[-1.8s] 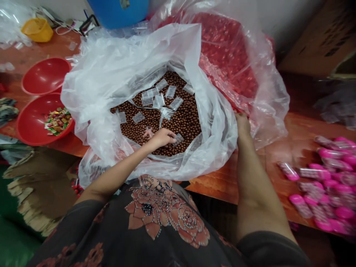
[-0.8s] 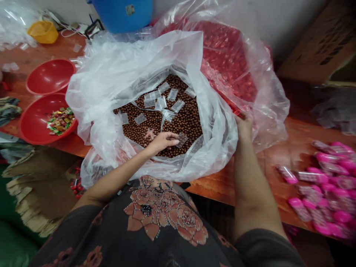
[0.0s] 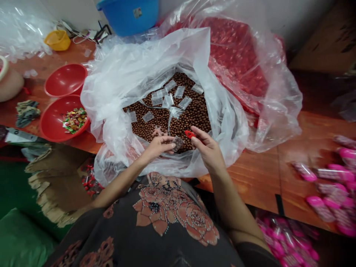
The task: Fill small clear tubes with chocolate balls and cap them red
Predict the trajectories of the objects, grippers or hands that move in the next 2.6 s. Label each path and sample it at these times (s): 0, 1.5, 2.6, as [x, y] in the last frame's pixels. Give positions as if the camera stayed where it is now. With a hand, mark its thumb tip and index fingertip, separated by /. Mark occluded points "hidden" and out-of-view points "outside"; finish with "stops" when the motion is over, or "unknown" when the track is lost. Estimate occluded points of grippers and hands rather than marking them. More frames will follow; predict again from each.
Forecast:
red cap with loop: [190, 134] [179, 142] [177, 141]
left hand: [176, 145]/[178, 140] [172, 150]/[175, 142] [169, 148]/[171, 141]
right hand: [191, 139]/[191, 127] [171, 155]/[178, 141] [175, 151]/[179, 132]

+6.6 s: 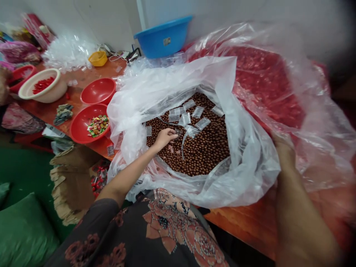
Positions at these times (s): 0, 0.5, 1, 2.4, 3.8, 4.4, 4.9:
small clear tube: [177, 133] [178, 136] [175, 140] [179, 156] [184, 162] [186, 166] [185, 166]
red cap with loop: hidden hidden [285, 142] [191, 151] [191, 160] stops
left hand: [179, 136]/[176, 134] [178, 139]/[177, 134] [172, 144]/[175, 139] [176, 161]/[179, 153] [180, 165]/[186, 160] [183, 169]/[187, 163] [182, 169]/[187, 163]

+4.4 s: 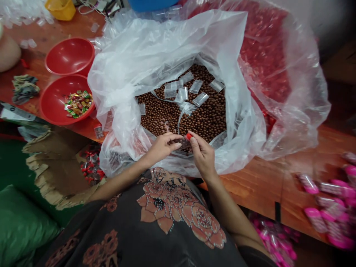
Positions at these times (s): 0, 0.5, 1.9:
small clear tube: [185, 142] [185, 142] [182, 151]
red cap with loop: [189, 136] [189, 136] [184, 143]
left hand: [181, 145]/[185, 139] [181, 145]/[186, 139] [178, 129]/[191, 143]
right hand: [192, 140]/[187, 131] [192, 142]/[187, 132] [175, 155]/[184, 133]

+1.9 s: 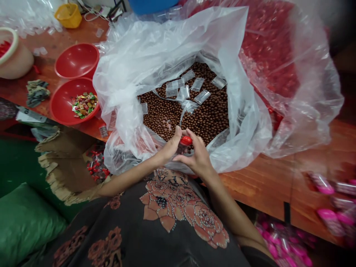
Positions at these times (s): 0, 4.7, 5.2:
small clear tube: [184, 148] [93, 132] [93, 132]
red cap with loop: [186, 140] [90, 127] [90, 127]
small clear tube: [144, 108] [175, 118] [187, 131]
red cap with loop: hidden [274, 109] [227, 121]
left hand: [179, 126]/[193, 140] [173, 123]/[173, 114] [184, 134]/[187, 126]
right hand: [177, 152]/[186, 130] [269, 115]/[277, 105] [229, 126]/[224, 117]

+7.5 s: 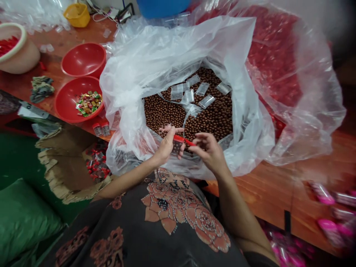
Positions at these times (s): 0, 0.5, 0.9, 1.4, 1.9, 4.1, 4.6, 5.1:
small clear tube: [177, 146] [181, 150] [175, 151] [105, 134] hidden hidden hidden hidden
red cap with loop: [181, 139] [183, 142] [179, 143] [103, 128] [90, 138] hidden hidden hidden
small clear tube: hidden hidden hidden hidden [203, 102] [180, 118] [187, 129] [189, 137]
red cap with loop: hidden hidden hidden hidden hidden hidden [286, 120] [198, 133]
left hand: [175, 127]/[186, 130] [180, 127]/[193, 140] [181, 134]/[183, 143] [111, 124]/[108, 121] [98, 137]/[96, 137] [179, 122]/[178, 117] [187, 134]/[186, 127] [188, 143]/[191, 133]
right hand: [188, 148]/[192, 135] [174, 158]/[181, 136] [171, 159]/[177, 136] [184, 132]/[188, 111] [205, 111]/[205, 101] [259, 119]/[257, 117] [275, 126]/[286, 114] [203, 138]/[197, 127]

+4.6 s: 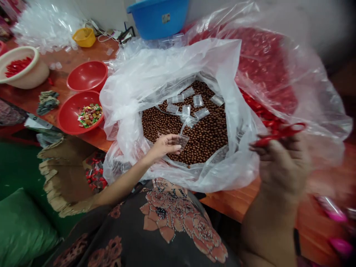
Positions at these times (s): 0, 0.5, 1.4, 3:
small clear tube: [182, 141] [184, 149] [184, 151] [182, 162]
red cap with loop: [275, 135] [193, 146] [189, 148] [184, 154]
left hand: [182, 147]/[182, 139] [183, 156]/[186, 146] [183, 158]/[186, 148] [180, 144]/[188, 146]
right hand: [266, 141]/[276, 130] [198, 151]/[191, 140] [195, 157]/[190, 146] [176, 170]/[183, 149]

